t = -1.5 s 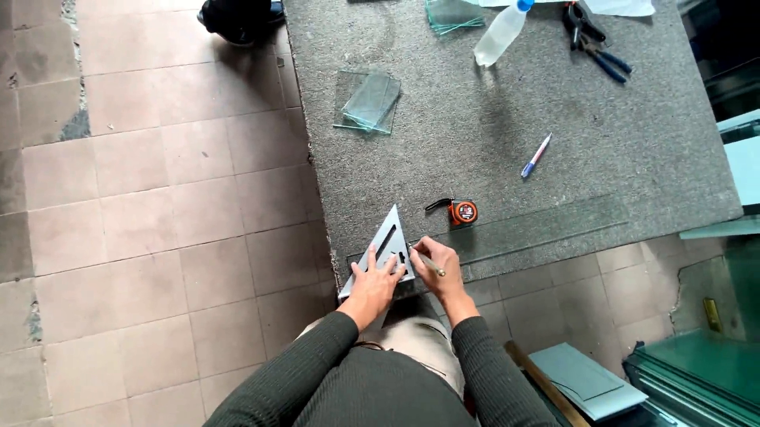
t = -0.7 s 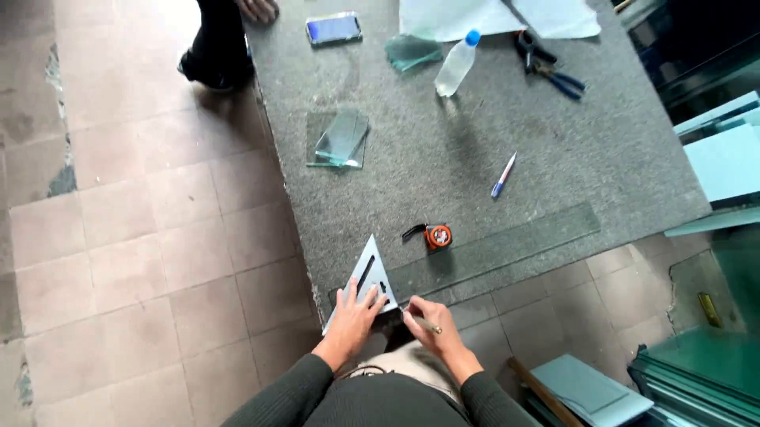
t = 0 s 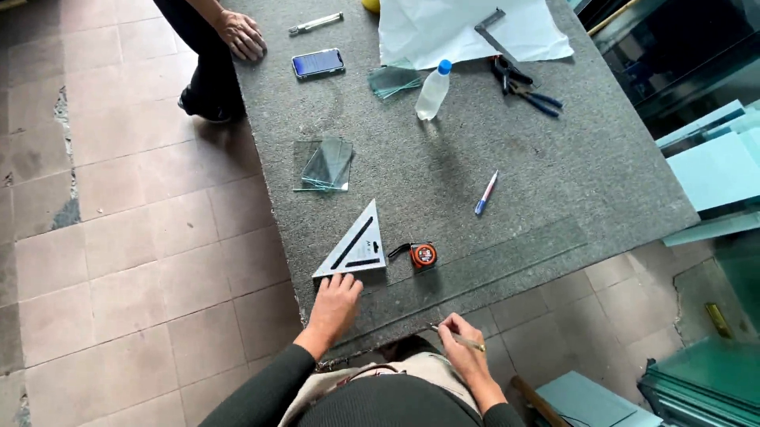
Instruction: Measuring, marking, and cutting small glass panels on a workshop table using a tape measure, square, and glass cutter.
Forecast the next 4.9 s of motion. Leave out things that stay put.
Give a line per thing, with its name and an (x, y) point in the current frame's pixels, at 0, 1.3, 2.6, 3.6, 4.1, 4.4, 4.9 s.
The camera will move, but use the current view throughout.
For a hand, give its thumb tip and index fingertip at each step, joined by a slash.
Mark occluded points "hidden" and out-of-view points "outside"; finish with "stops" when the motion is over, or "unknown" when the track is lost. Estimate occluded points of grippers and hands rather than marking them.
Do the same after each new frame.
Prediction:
silver triangle square: (357, 247) (358, 247) (358, 247) (358, 247) (362, 244) (352, 269) (352, 306)
metal glass cutter: (460, 339) (437, 346) (415, 295) (448, 213) (449, 223) stops
long glass strip: (457, 280) (457, 280) (457, 280) (424, 296) (429, 292) stops
small rectangular glass panel: hidden hidden (368, 311) (413, 177) stops
left hand: (353, 296)/(357, 286) (254, 348)/(261, 350) (342, 316)/(350, 318) (321, 332)/(300, 321) (350, 268)/(352, 266) (340, 300)/(344, 301) (330, 340)/(341, 342)
right hand: (442, 327)/(442, 338) (415, 337)/(417, 349) (398, 311)/(397, 317) (457, 219)/(458, 207) (419, 269)/(414, 240) (417, 269)/(412, 241) (415, 260)/(413, 235)

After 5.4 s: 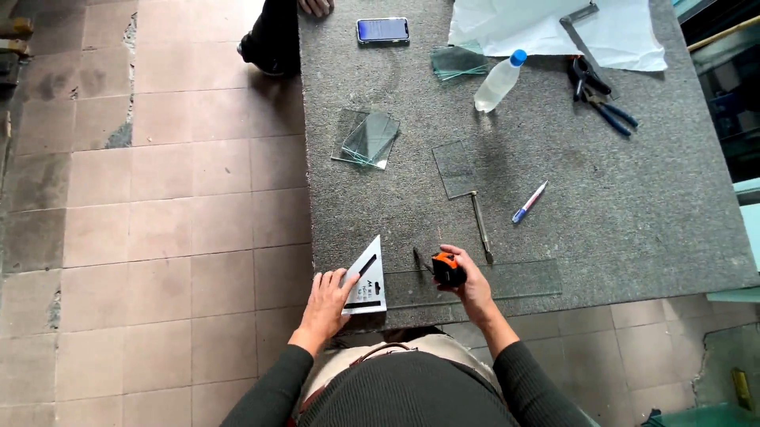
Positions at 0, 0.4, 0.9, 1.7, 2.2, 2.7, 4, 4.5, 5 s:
silver triangle square: (366, 282) (359, 284) (355, 285) (349, 288) (348, 289) (348, 285) (341, 285) stops
orange tape measure: (448, 269) (437, 282) (438, 286) (438, 290) (415, 281) stops
right hand: (457, 256)/(443, 246) (443, 271)/(428, 263) (426, 195)/(414, 202) (429, 287)/(432, 289) (410, 282)/(411, 280) stops

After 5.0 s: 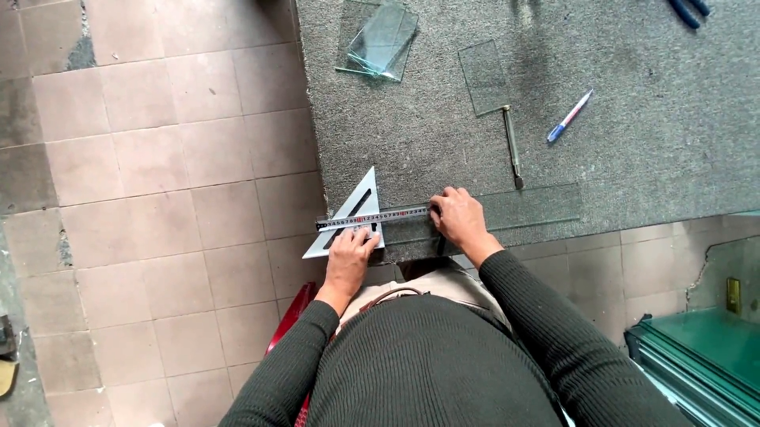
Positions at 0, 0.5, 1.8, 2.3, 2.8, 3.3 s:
metal glass cutter: (513, 147) (513, 147) (494, 172) (436, 207) (432, 233) (407, 231)
orange tape measure: (436, 210) (437, 209) (465, 170) stops
left hand: (372, 246)/(378, 238) (371, 247)/(378, 238) (360, 261)/(378, 241) (355, 259)/(374, 236) stops
right hand: (433, 212)/(435, 212) (433, 212)/(435, 210) (482, 173)/(484, 176) (417, 199)/(423, 207) (402, 227)/(407, 222) (386, 222)/(387, 224)

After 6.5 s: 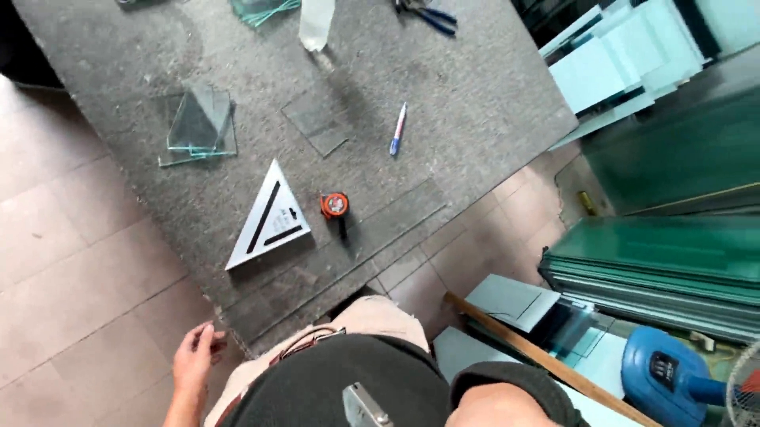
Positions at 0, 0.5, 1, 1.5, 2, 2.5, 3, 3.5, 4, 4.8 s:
silver triangle square: (270, 221) (270, 221) (270, 221) (270, 221) (270, 221) (270, 221) (270, 221) (284, 215) (286, 240) (292, 272)
metal glass cutter: hidden hidden (524, 322) (368, 254) (365, 254) (371, 252) (347, 250) (367, 148) (369, 132) (369, 146)
orange tape measure: (335, 205) (335, 205) (335, 205) (335, 205) (335, 205) (335, 205) (335, 205) (335, 205) (335, 205) (351, 202)
small rectangular glass panel: hidden hidden hidden hidden hidden hidden (289, 278) (336, 126) (313, 124) (313, 124)
left hand: (209, 328)/(213, 325) (209, 327)/(221, 328) (218, 332)/(224, 330) (186, 354)/(197, 355) (189, 358)/(199, 359) (185, 362)/(193, 360) (248, 280)/(257, 280) (280, 253)/(267, 234) (288, 271)/(290, 277) (290, 314)/(289, 294)

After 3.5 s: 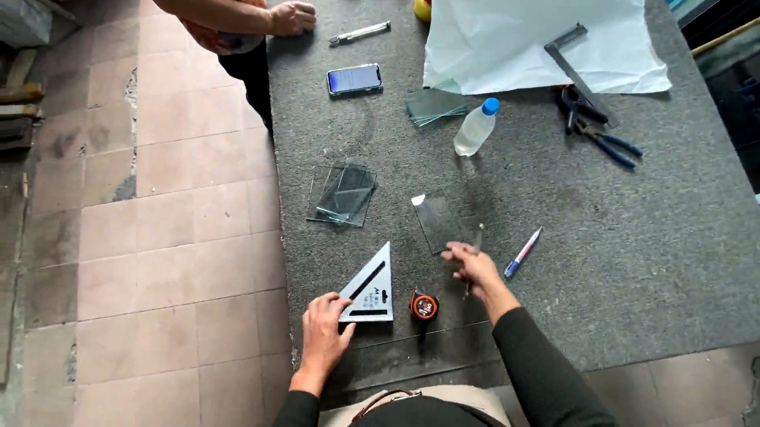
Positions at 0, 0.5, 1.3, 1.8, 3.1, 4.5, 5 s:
silver triangle square: (369, 293) (361, 317) (356, 345) (356, 346) (347, 350) (353, 340) (354, 340)
orange tape measure: (424, 307) (424, 307) (432, 310) (445, 360) (420, 349) (413, 335) (414, 334)
small rectangular glass panel: (449, 229) (429, 218) stops
left hand: (352, 325)/(349, 304) (351, 346)/(350, 352) (338, 383)/(344, 365) (341, 384)/(342, 347) (317, 382)/(301, 369) (345, 373)/(347, 375) (344, 375)/(345, 376)
right hand: (454, 249)/(447, 245) (459, 258)/(474, 235) (424, 315)/(431, 285) (453, 365)/(436, 339) (412, 350)/(418, 351) (408, 339)/(412, 335) (408, 338)/(413, 335)

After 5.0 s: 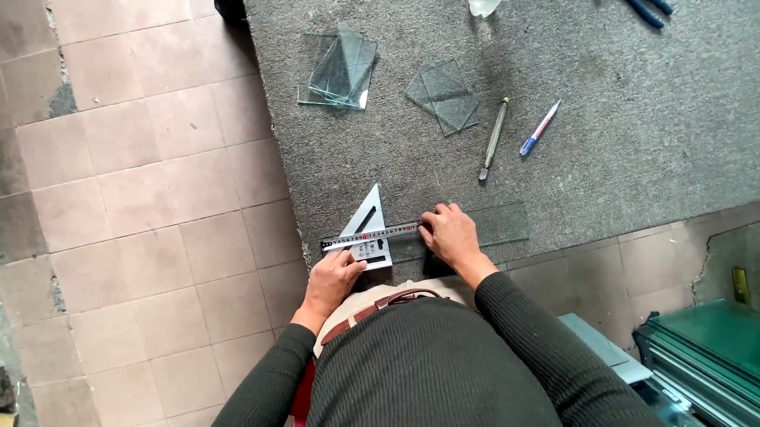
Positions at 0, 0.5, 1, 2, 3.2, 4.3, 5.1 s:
metal glass cutter: (493, 139) (493, 139) (493, 139) (493, 139) (494, 138) (420, 241) (397, 258)
orange tape measure: (426, 225) (426, 225) (427, 225) (427, 224) (531, 179) stops
left hand: (358, 270)/(359, 270) (358, 270)/(361, 269) (359, 269)/(362, 268) (358, 269)/(362, 269) (360, 272)/(374, 242) (353, 269)/(370, 248) (351, 274)/(370, 246)
right hand: (421, 229)/(426, 226) (421, 229)/(426, 226) (422, 230)/(426, 227) (421, 229)/(427, 226) (475, 148)/(504, 149) (400, 230)/(398, 230) (386, 238)/(390, 243)

